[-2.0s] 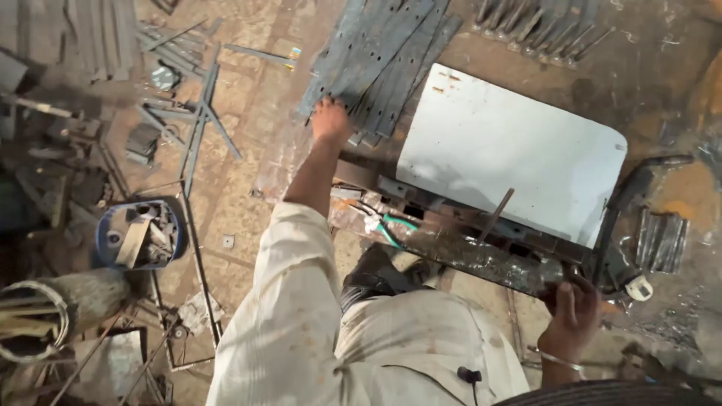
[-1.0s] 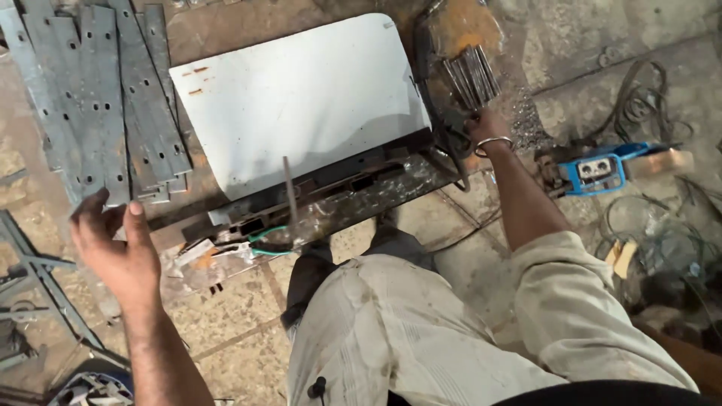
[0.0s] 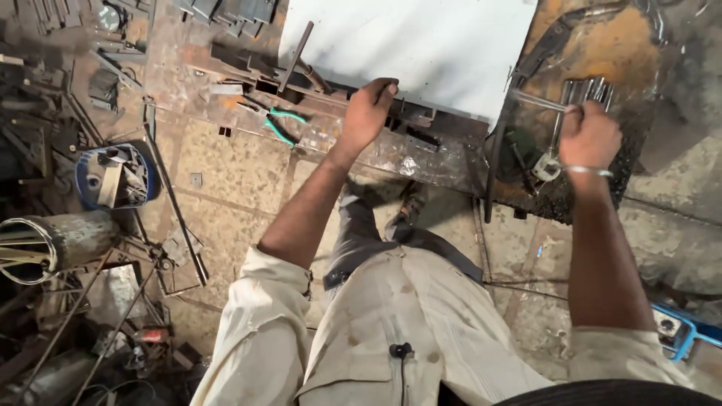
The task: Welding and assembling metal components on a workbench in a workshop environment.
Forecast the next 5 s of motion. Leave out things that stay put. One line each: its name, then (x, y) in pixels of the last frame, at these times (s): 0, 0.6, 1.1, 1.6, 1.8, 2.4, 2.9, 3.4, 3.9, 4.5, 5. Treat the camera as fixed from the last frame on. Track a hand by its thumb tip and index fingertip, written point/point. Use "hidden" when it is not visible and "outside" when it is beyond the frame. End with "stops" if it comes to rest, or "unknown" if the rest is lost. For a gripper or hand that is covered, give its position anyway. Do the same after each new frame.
short shiny steel rod: (539, 101) (426, 101) hidden hidden hidden hidden hidden (440, 112) hidden hidden hidden
small dark steel channel piece: (422, 139) (422, 139) (422, 139) (422, 139) (422, 139) (422, 139) (425, 146) (471, 155) (442, 107) (451, 98) (444, 105)
left hand: (393, 86)/(394, 81) (421, 110)/(424, 93) (429, 118)/(419, 108) (440, 126)/(410, 118) (436, 122)/(417, 115) (439, 127)/(409, 120) (421, 126)/(410, 110) (415, 115)/(416, 113) (425, 111)/(426, 107) (431, 110)/(431, 104) (421, 118)/(419, 112)
right hand: (580, 110)/(583, 118) (431, 108)/(444, 100) (435, 113)/(438, 103) (469, 166)/(476, 159) (484, 140)/(492, 133) (471, 134)/(470, 131) (433, 161)/(435, 149) (461, 168)/(468, 151) (452, 124)/(435, 111) (437, 120)/(431, 96) (428, 128)/(452, 76)

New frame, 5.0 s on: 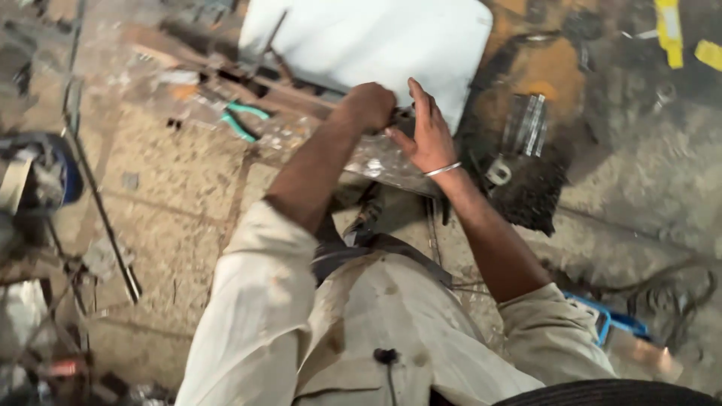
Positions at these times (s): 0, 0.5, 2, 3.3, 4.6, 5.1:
black MIG welding torch with cable: (496, 63) (488, 65) (404, 207) (387, 187) (449, 222) (463, 160)
small dark steel channel piece: (403, 114) (390, 111) (398, 99) (388, 103) (393, 103) (391, 127)
left hand: (383, 124)/(381, 118) (392, 128)/(376, 115) (399, 119)/(389, 99) (377, 114)/(375, 102) (382, 112)/(378, 105) (408, 152)/(399, 128)
right hand: (392, 132)/(415, 84) (451, 99)/(479, 91) (397, 221)/(408, 225) (377, 195)/(390, 199) (442, 231)/(439, 238) unknown

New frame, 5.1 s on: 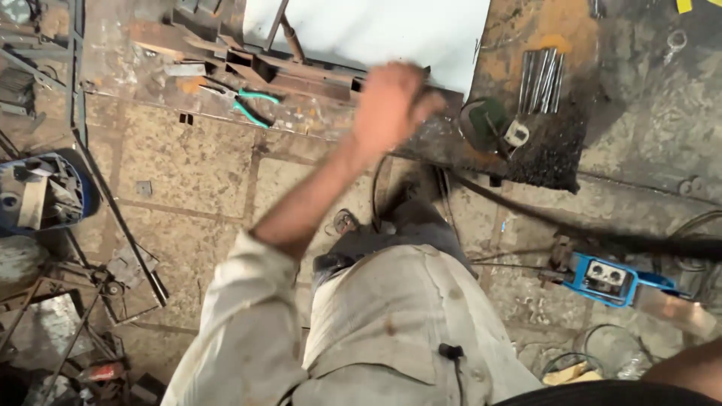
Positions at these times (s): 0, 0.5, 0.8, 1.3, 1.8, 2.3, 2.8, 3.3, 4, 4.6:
black MIG welding torch with cable: (483, 120) (492, 58) (497, 20) (462, 28) (454, 31) (452, 26) (457, 26) (461, 32) (470, 37) (476, 44)
small dark steel channel piece: (412, 85) (415, 103) stops
left hand: (436, 112)/(424, 90) (412, 160)/(403, 170) (456, 163)/(430, 166) (467, 164)/(434, 170) (470, 159)/(438, 173) (470, 160)/(440, 174) (473, 162)/(444, 173) (476, 169)/(445, 182) (471, 180)/(438, 190) (467, 190)/(435, 199)

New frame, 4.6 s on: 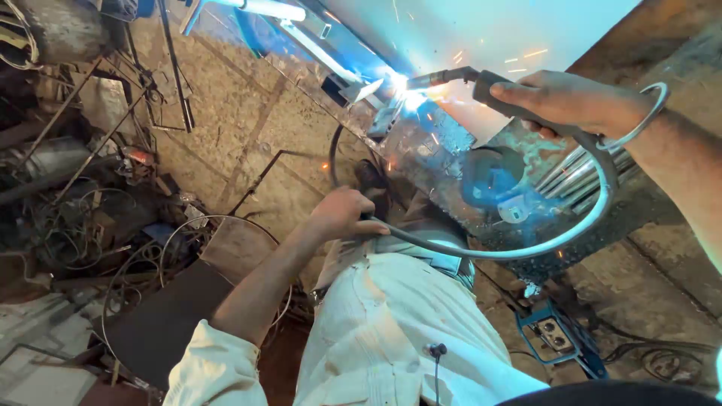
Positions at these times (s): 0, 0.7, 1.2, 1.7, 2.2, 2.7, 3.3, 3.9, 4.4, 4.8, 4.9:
black MIG welding torch with cable: (496, 92) (488, 118) (485, 134) (474, 153) (459, 175) (450, 187) (437, 192) (435, 184) (428, 185) stops
left hand: (385, 236)/(360, 221) (367, 243)/(347, 225) (348, 243)/(328, 225) (320, 245)/(305, 224) (298, 244)/(283, 226) (289, 249)/(273, 233) (278, 252)/(261, 236) (271, 252)/(254, 237) (264, 251)/(248, 237) stops
right hand: (494, 93)/(519, 123) (488, 123)/(503, 150) (484, 138)/(495, 170) (474, 158)/(475, 178) (459, 166)/(456, 186) (451, 172)/(448, 181) (438, 179)/(436, 196) (436, 176)/(432, 190) (429, 179)/(425, 189) stops

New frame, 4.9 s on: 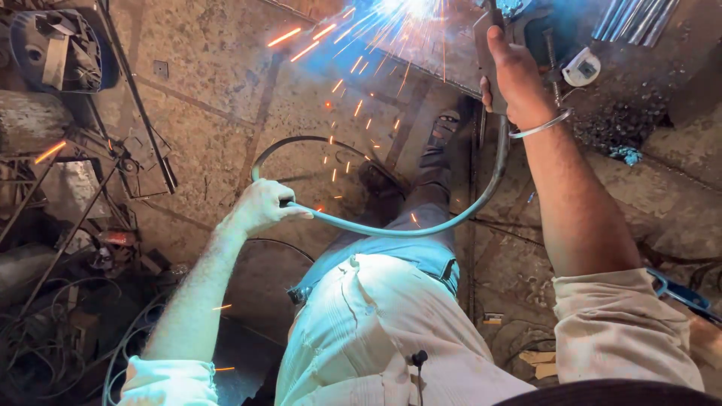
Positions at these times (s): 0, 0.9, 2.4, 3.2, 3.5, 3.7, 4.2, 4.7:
black MIG welding torch with cable: (489, 47) (510, 64) (434, 79) (432, 74) (428, 71) (431, 71) (427, 71) (423, 70)
left hand: (307, 217)/(282, 209) (296, 218)/(273, 208) (423, 77)/(391, 81) (425, 70)/(395, 85) (424, 69)/(392, 72) (423, 71)/(389, 85) (422, 72)/(388, 85) (415, 70)/(393, 82)
right hand: (494, 28)/(483, 62) (530, 41)/(496, 67) (428, 89)/(424, 106) (430, 78)/(416, 93) (426, 76)/(413, 91) (428, 81)/(416, 94) (424, 80)/(411, 93) (419, 79)/(407, 89)

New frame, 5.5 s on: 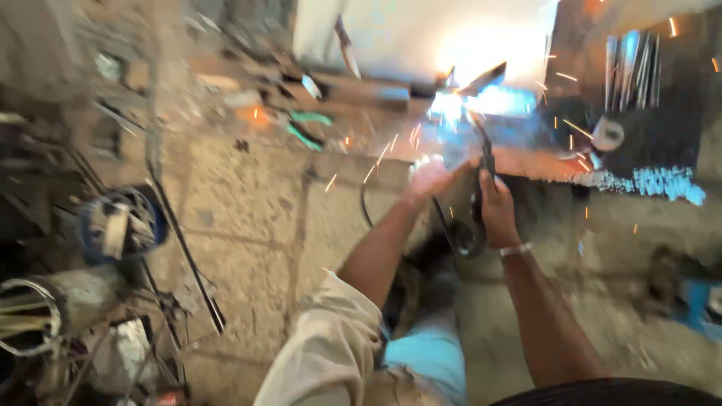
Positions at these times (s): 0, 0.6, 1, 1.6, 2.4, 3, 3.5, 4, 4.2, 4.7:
black MIG welding torch with cable: (487, 161) (475, 170) (505, 194) (469, 219) (448, 163) (449, 165) (448, 165) (453, 165) stops
left hand: (468, 163)/(448, 165) (463, 165)/(450, 152) (407, 175)/(424, 163) (440, 171)/(432, 175) (439, 161)/(431, 175) (439, 162)/(429, 173) (440, 160)/(433, 179) (442, 158)/(436, 176) (443, 158)/(435, 170) (442, 159)/(436, 170)
right hand: (485, 172)/(472, 186) (475, 177)/(468, 200) (499, 199)/(485, 207) (465, 235)/(462, 231) (437, 180)/(458, 179) (437, 177)/(454, 179) (437, 177)/(455, 179) (441, 174)/(453, 180) stops

